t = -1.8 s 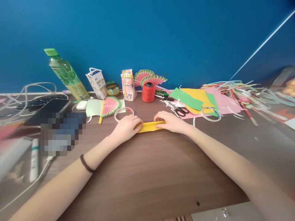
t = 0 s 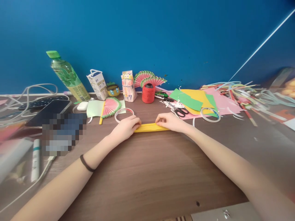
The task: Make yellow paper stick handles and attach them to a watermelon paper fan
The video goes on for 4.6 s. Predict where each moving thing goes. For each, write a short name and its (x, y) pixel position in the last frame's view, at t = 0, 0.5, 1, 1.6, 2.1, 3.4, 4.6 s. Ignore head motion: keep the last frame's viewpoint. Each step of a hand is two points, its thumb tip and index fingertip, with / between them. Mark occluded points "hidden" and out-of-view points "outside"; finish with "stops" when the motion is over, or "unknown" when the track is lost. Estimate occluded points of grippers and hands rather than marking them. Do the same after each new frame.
left hand: (139, 124)/(139, 127) (137, 125)/(139, 126) (139, 126)/(139, 129) (136, 127)/(137, 130) (136, 129)/(137, 130) (135, 128)/(136, 130) (137, 131)/(139, 133)
right hand: (158, 124)/(158, 125) (162, 123)/(160, 124) (163, 127)/(162, 127) (166, 125)/(166, 128) (166, 130)/(166, 131) (165, 128)/(163, 127) (161, 128)/(162, 129)

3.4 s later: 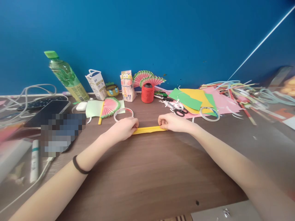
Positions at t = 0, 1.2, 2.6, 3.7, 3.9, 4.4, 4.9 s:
yellow paper strip folded into a stick: (149, 130) (149, 132) (150, 134) (151, 135) (151, 135) (150, 128) (149, 123)
left hand: (134, 128)/(136, 130) (137, 131)/(138, 133) (135, 134)/(138, 136) (140, 136)/(140, 139) (140, 135)/(141, 136) (139, 132)/(141, 132) (144, 130)/(143, 132)
right hand: (164, 127)/(162, 127) (160, 128)/(161, 129) (165, 130)/(164, 133) (162, 135)/(166, 131) (161, 135)/(166, 131) (163, 126)/(161, 126) (157, 125)/(154, 122)

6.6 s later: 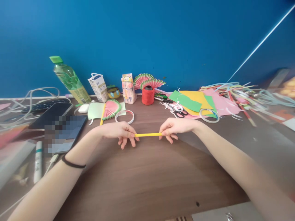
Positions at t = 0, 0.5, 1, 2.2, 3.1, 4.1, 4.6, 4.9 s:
yellow paper strip folded into a stick: (148, 134) (149, 129) (148, 115) (148, 108) stops
white double-sided tape roll: (124, 117) (124, 117) (124, 117) (145, 122) stops
left hand: (137, 138)/(139, 143) (137, 133)/(136, 139) (124, 112)/(127, 115) (148, 123)/(150, 116) (152, 128)/(154, 119) (152, 128)/(156, 120) (152, 129)/(156, 120) (153, 131)/(156, 122)
right hand: (162, 137)/(161, 141) (162, 129)/(163, 134) (161, 118)/(161, 123) (156, 118)/(147, 114) (155, 120)/(146, 115) (155, 121)/(148, 115) (155, 120)/(150, 116) (153, 121)/(151, 117)

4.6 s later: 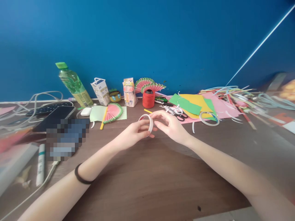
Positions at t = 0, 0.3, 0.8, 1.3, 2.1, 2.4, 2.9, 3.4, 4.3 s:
white double-sided tape roll: (146, 125) (147, 125) (146, 125) (151, 128) (149, 126) (147, 128) (144, 130) (146, 125) (145, 123)
piece of white tape: hidden hidden hidden hidden hidden hidden hidden (153, 127) (146, 131)
left hand: (154, 132)/(157, 124) (154, 134)/(157, 125) (155, 134)/(157, 126) (153, 140)/(159, 124) (148, 129)/(153, 135) (147, 131)/(148, 141) (147, 136)/(146, 145) (144, 127)/(151, 129) (145, 125)/(153, 124)
right hand: (156, 123)/(151, 120) (154, 124)/(152, 121) (154, 125)/(151, 115) (156, 119)/(157, 120) (160, 115)/(163, 115) (157, 121)/(159, 120) (156, 122)/(157, 122) (158, 127)/(158, 127) (155, 140)/(150, 144)

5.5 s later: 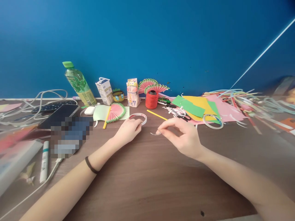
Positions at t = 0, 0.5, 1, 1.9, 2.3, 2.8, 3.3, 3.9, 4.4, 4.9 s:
piece of white tape: (155, 133) (158, 128) (160, 129) (161, 126) (162, 128) (162, 123) (163, 120) (162, 120) (162, 120) (163, 118)
watermelon paper fan: (116, 112) (119, 110) (118, 111) (123, 117) (128, 115) (145, 109) (163, 123) (161, 125) stops
left hand: (141, 125)/(143, 127) (121, 113)/(121, 112) (118, 117)/(113, 113) (117, 121)/(117, 115) (123, 121)/(128, 115) (140, 120)/(145, 114) (156, 133)/(163, 122) (155, 134)/(165, 125) (157, 135)/(165, 125) (156, 134)/(159, 114)
right hand: (162, 130)/(161, 133) (162, 123)/(162, 123) (162, 122)/(163, 122) (165, 119)/(166, 119) (165, 119)/(167, 119) (169, 117)/(175, 106) (164, 118)/(177, 104) (162, 120)/(173, 107) stops

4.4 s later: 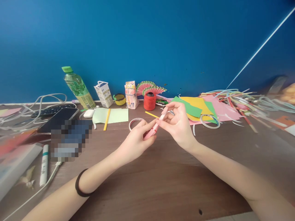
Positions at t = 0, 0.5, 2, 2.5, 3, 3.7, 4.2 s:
piece of white tape: (159, 121) (160, 120) (157, 124) (156, 127) (157, 128) (157, 131) (158, 121)
left hand: (154, 136)/(162, 126) (153, 135)/(156, 115) (153, 138)/(157, 137) (154, 139)/(159, 139) (155, 140)/(161, 141) (155, 141)/(162, 145) (151, 135)/(154, 132)
right hand: (157, 121)/(168, 108) (158, 121)/(169, 108) (158, 120)/(161, 115) (156, 123)/(159, 118) (157, 121)/(159, 120) (155, 122)/(156, 121) (162, 114)/(162, 110)

